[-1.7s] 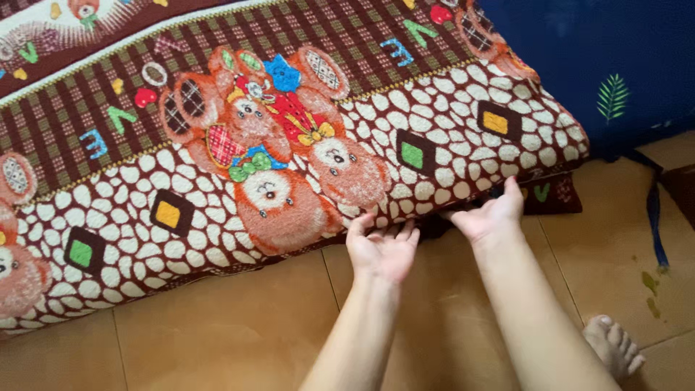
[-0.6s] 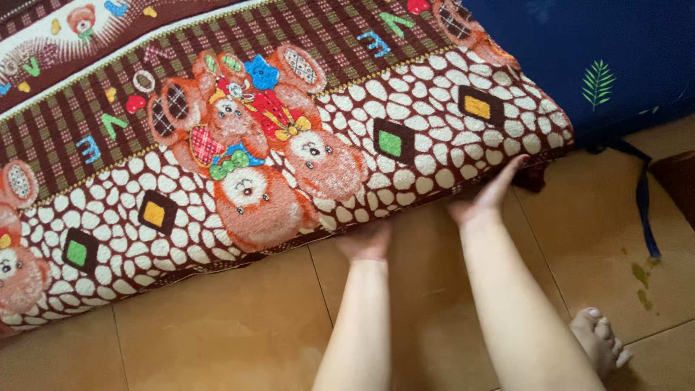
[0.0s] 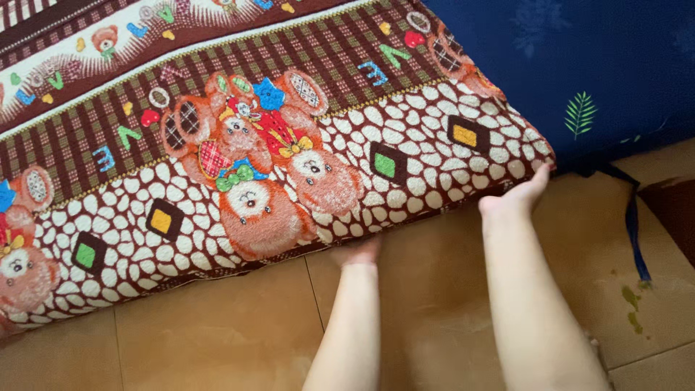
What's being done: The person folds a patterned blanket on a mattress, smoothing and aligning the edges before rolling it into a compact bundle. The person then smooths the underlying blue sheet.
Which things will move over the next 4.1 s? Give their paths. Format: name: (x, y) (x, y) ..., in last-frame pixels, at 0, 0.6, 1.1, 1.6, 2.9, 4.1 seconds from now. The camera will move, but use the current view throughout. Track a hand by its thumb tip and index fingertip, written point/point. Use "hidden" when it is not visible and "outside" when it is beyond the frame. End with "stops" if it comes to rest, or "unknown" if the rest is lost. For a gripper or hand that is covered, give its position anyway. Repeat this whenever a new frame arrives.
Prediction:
brown teddy bear patterned blanket: (239, 136) (236, 140) (226, 130) (206, 113) (187, 101) (240, 126)
left hand: (323, 232)/(345, 204) (309, 254)/(320, 236) (273, 248)/(301, 214) (213, 244)/(234, 223) (290, 228)/(303, 222) (304, 245)/(327, 201)
right hand: (549, 161)/(520, 144) (569, 163)/(527, 135) (507, 169)/(482, 169) (463, 169)/(446, 168) (525, 149)/(499, 154) (556, 183)/(505, 177)

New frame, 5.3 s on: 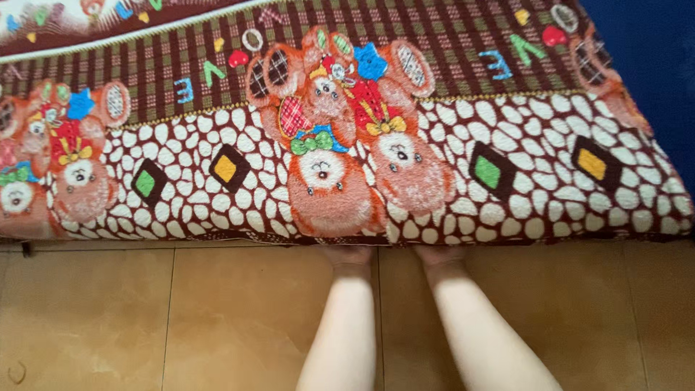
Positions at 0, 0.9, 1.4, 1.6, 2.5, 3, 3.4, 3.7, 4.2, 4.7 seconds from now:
brown teddy bear patterned blanket: (326, 119) (247, 119) (200, 123) (204, 118) outside outside outside outside (97, 74) (38, 67)
left hand: (315, 222)/(346, 191) (216, 237)/(241, 214) (99, 236)/(148, 192) (105, 224)/(162, 186) (32, 131)/outside (23, 216)/outside (19, 223)/(30, 246) (42, 228)/(58, 237) (67, 219)/(97, 216) (32, 235)/(77, 202)
right hand: (464, 213)/(438, 191) (318, 234)/(302, 224) (235, 224)/(228, 211) (210, 241)/(214, 242) (202, 138)/(174, 100) (188, 137)/(162, 101) (180, 164)/(146, 125) (161, 187)/(120, 157) (113, 207)/(78, 170) (90, 219)/(55, 179)

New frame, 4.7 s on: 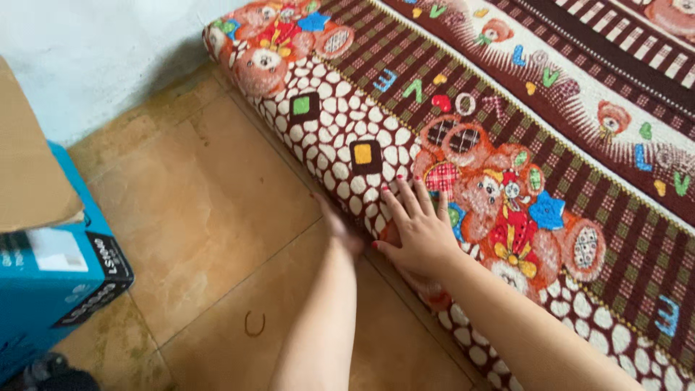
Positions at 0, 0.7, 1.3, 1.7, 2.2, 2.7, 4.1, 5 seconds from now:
brown teddy bear patterned blanket: (521, 141) (539, 154) (540, 128) (522, 83) (522, 83) (389, 29) (402, 1) (552, 138)
left hand: (313, 193)/(351, 183) (322, 193)/(348, 185) (331, 194)/(357, 183) (292, 164)/(293, 173) (257, 129)/(265, 149) (258, 119)/(276, 147) (218, 80)/(243, 81) (423, 135)/(412, 90)
right hand: (379, 247)/(387, 189) (383, 237)/(390, 181) (369, 222)/(380, 169) (366, 218)/(377, 166) (376, 198)/(381, 156) (315, 115)/(320, 81) (261, 64)/(265, 33) (565, 208)/(604, 186)

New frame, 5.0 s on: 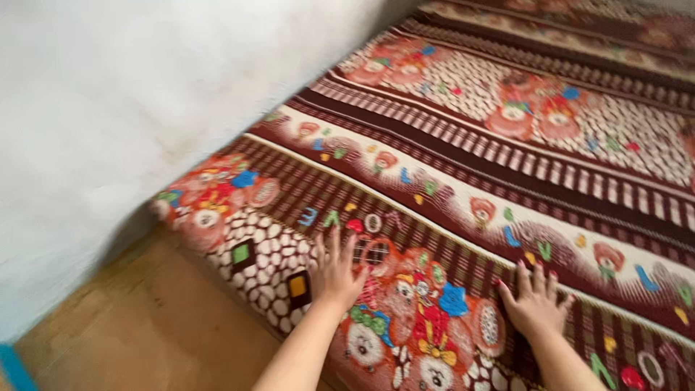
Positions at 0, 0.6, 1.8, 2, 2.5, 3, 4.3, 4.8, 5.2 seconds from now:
left hand: (368, 266)/(351, 233) (375, 260)/(377, 223) (390, 270)/(389, 233) (398, 267)/(390, 237) (393, 339)/(375, 309) outside/(535, 381) outside outside outside
right hand: (502, 287)/(524, 262) (466, 295)/(492, 276) (482, 295)/(502, 271) (501, 321)/(519, 292) outside outside unknown

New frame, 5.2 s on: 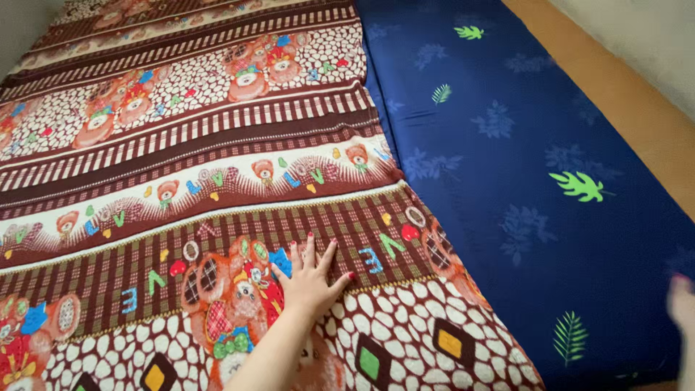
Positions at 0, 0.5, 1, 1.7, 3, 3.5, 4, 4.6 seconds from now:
left hand: (350, 276)/(333, 242) (323, 226)/(308, 182) unknown

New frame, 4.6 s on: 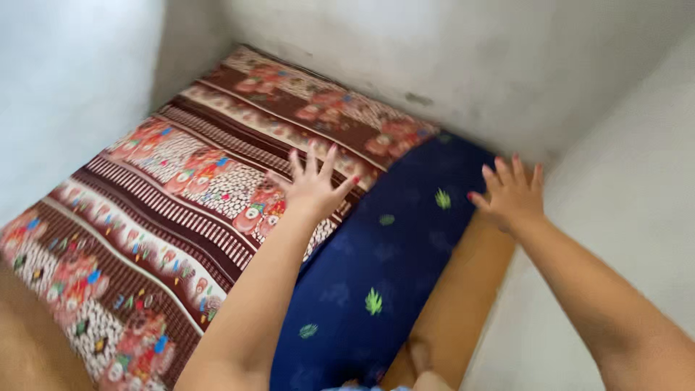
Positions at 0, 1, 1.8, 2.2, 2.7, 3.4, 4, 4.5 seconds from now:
blue leaf-print mattress: (386, 255) (386, 255) (386, 255) (386, 255) (371, 248) (369, 247) (374, 253) (366, 265)
left hand: (357, 181)/(332, 146) (339, 280)/(319, 264) (392, 321)/(388, 294) (406, 311)/(410, 286) (415, 291)/(420, 284) (415, 286)/(419, 280) (402, 317)/(407, 300) (378, 332)/(383, 320)
right hand: (472, 197)/(487, 166) (393, 243)/(397, 225) (428, 246)/(438, 246) (414, 248)/(429, 233) (423, 248)/(438, 241) (424, 244)/(439, 238) (420, 259)/(439, 253) (409, 269)/(423, 269)

